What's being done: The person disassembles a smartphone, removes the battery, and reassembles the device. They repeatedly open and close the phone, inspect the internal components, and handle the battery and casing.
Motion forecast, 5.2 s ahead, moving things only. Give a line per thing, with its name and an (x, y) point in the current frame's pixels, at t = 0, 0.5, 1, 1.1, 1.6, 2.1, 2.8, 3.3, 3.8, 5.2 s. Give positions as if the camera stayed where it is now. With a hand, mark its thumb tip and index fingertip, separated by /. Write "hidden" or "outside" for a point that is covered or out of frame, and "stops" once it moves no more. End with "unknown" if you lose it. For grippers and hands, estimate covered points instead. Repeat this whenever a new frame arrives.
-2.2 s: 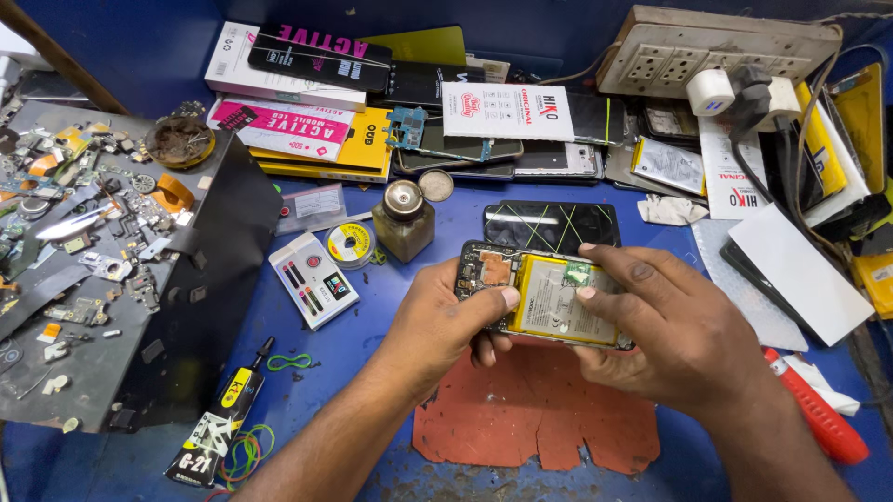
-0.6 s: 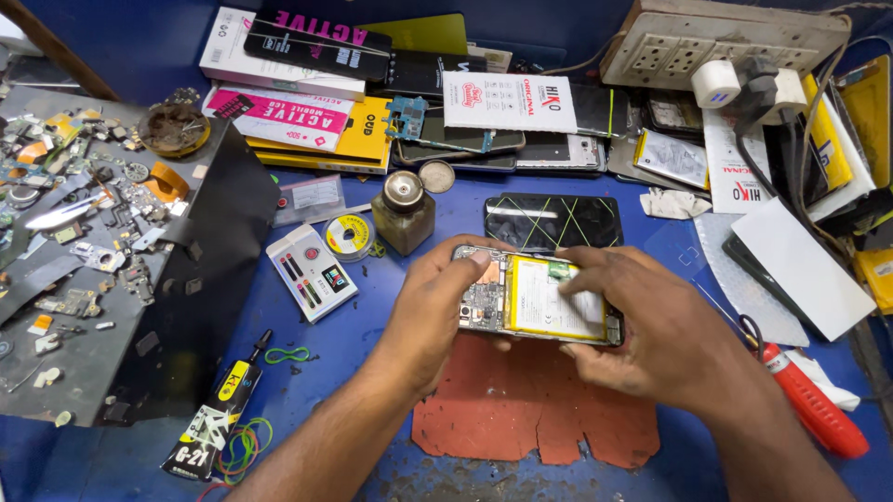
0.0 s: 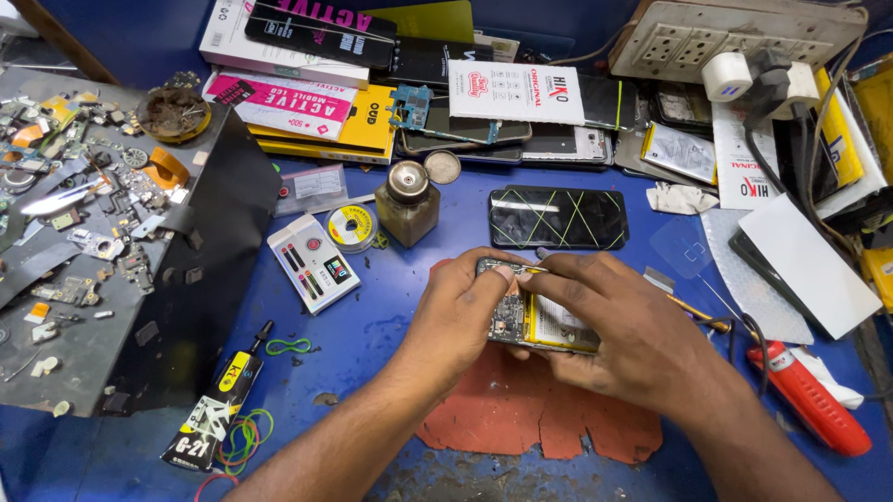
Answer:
left hand: (503, 267)/(529, 274) (495, 261)/(523, 260) (492, 255)/(518, 263) (492, 256)/(519, 265) (493, 256)/(520, 268) (497, 257)/(525, 263) (498, 259)/(526, 261) (499, 260)/(527, 260) (501, 262)/(529, 262) (498, 254)/(530, 254)
right hand: (545, 362)/(527, 277) (548, 351)/(521, 270) (532, 355)/(489, 290) (531, 355)/(490, 293) (537, 352)/(491, 294) (538, 351)/(489, 306) (546, 360)/(503, 285) (536, 359)/(503, 287) (528, 358)/(493, 296) (553, 357)/(532, 257)

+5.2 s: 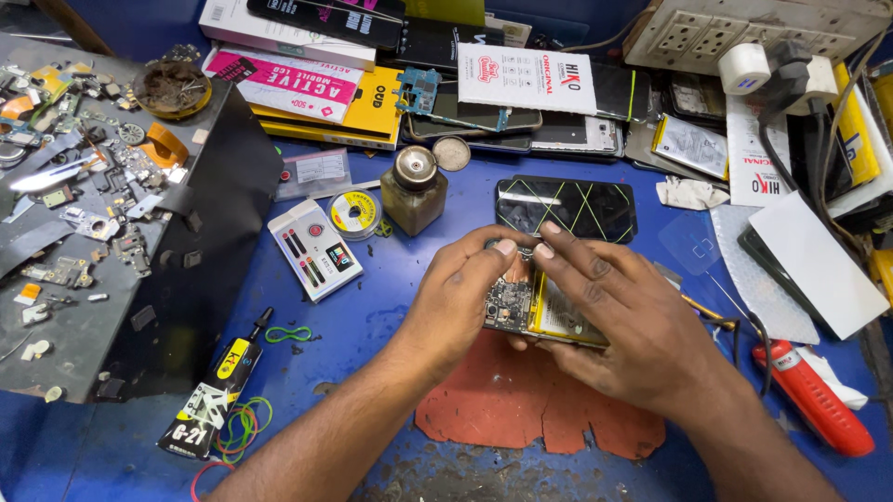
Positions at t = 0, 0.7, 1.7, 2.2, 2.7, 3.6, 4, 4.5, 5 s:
opened smartphone with yellow-edged battery: (547, 300) (542, 297) (541, 298) (540, 307) (542, 298) (540, 299) (538, 300) (539, 300) (541, 267)
left hand: (504, 245)/(536, 246) (508, 251)/(535, 253) (505, 253)/(533, 253) (506, 249)/(538, 252) (508, 251)/(540, 253) (505, 247)/(535, 259) (501, 244)/(535, 260) (501, 245)/(534, 263) (481, 222)/(516, 226)
right hand: (556, 351)/(539, 249) (533, 348)/(495, 300) (540, 349)/(494, 303) (552, 344)/(523, 268) (535, 349)/(505, 298) (535, 343)/(494, 302) (535, 342)/(494, 302) (536, 341)/(494, 300) (588, 287)/(568, 250)

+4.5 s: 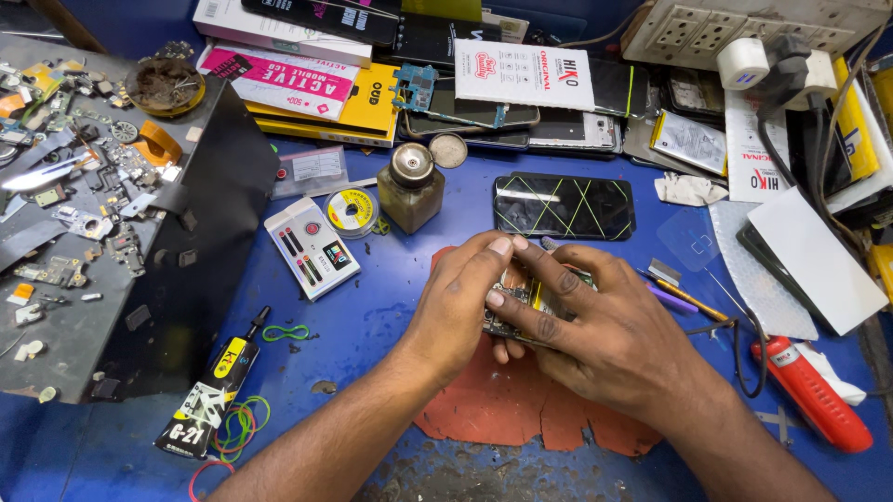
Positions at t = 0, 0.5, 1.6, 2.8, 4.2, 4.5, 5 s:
opened smartphone with yellow-edged battery: (537, 297) (539, 264) (558, 302) (562, 311) (582, 325) stops
black charging cable: (758, 326) (762, 322) (776, 317) (777, 304) stops
left hand: (499, 242)/(532, 260) (479, 220)/(514, 223) (457, 189)/(533, 254) (535, 263)/(571, 282) (562, 304)/(586, 285) (555, 301)/(586, 282) (582, 313)/(569, 322)
right hand: (534, 338)/(492, 297) (586, 284)/(566, 247) (595, 304)/(585, 286) (612, 302)/(601, 294) (607, 300)/(594, 296) (605, 302)/(589, 298) (605, 302)/(596, 308)

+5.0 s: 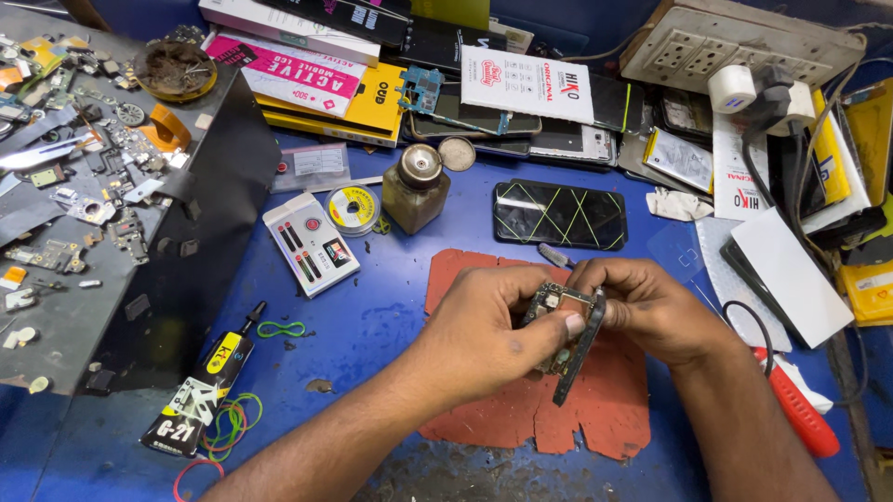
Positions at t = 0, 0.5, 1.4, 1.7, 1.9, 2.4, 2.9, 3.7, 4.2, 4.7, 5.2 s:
opened smartphone with yellow-edged battery: (569, 335) (569, 335) (565, 337) (565, 337) (565, 338) (573, 324) (588, 329) (582, 321) (630, 297) (644, 299) (645, 302)
left hand: (578, 319)/(564, 327) (574, 321)/(561, 331) (569, 310)/(564, 312) (572, 312)/(567, 313) (571, 311)/(569, 314) (575, 315)/(567, 320) (584, 328)/(586, 320) (561, 289)/(568, 308) (590, 343)/(585, 348) (601, 352)/(595, 347) (600, 354)/(600, 343)
right hand: (596, 309)/(586, 315) (593, 310)/(585, 314) (594, 314)/(581, 314) (592, 312)/(584, 313) (593, 310)/(584, 314) (600, 303)/(588, 300) (607, 304)/(599, 306) (609, 297)/(598, 298) (628, 277)/(594, 275) (626, 281)/(611, 299) (638, 279)/(607, 294)

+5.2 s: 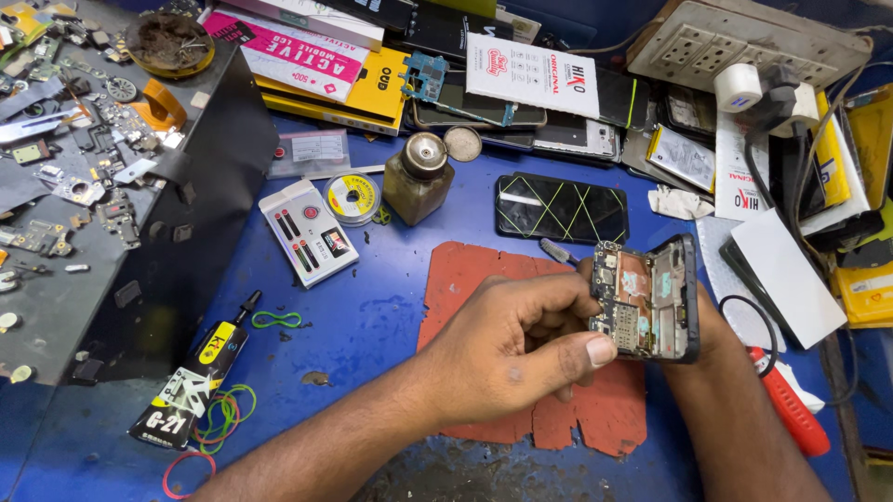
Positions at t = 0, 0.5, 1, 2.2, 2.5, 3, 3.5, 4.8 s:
opened smartphone with yellow-edged battery: (645, 300) (579, 245) (512, 253) (507, 241) (500, 239) (489, 229) (499, 240) (499, 245)
black charging cable: (758, 307) (760, 316) (753, 339) hidden hidden hidden (772, 322) (794, 316)
left hand: (602, 351)/(601, 340) (537, 250)/(551, 260) (557, 287)/(507, 200) (546, 302)/(510, 171) (539, 296)/(500, 167) (524, 281)/(493, 161) (533, 303)/(504, 167) (532, 299)/(503, 190)
right hand: (637, 277)/(605, 291) (626, 259)/(596, 248) (549, 299)/(557, 277) (596, 307)/(606, 267) (591, 299)/(603, 267) (610, 281)/(626, 260) (597, 283)/(617, 263) (587, 300)/(624, 241)

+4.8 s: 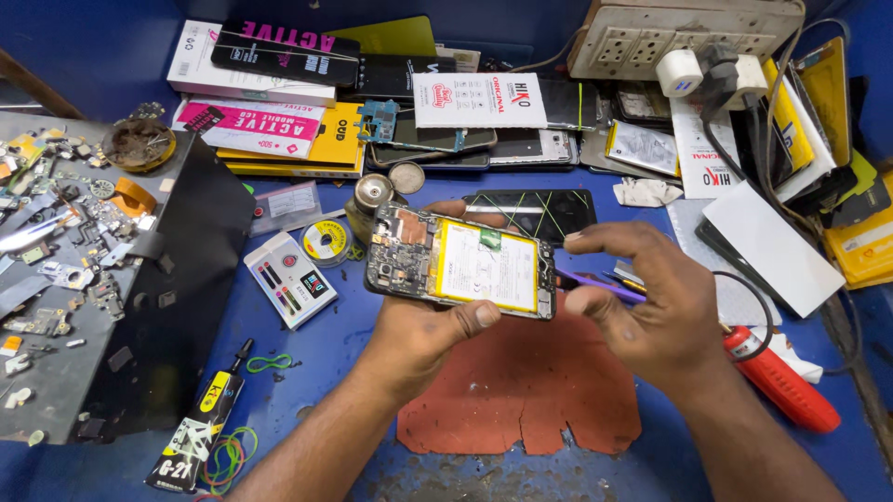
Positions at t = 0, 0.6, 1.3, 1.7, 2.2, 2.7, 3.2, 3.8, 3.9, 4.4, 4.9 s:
opened smartphone with yellow-edged battery: (463, 262) (467, 264) (475, 260) (494, 254) (514, 222) stops
black charging cable: (752, 287) (751, 279) (748, 273) (745, 268) stops
left hand: (496, 309)/(463, 210) (494, 305)/(465, 218) (503, 291)/(462, 226) (502, 276)/(467, 219) (459, 236)/(447, 204) (452, 235)/(450, 210) (450, 237)/(448, 211) (451, 235)/(449, 209) (450, 238)/(447, 208) stops
right hand: (555, 302)/(582, 240) (547, 299)/(554, 269) (545, 296)/(557, 272) (561, 280)/(570, 264) (577, 270)/(580, 245) stops

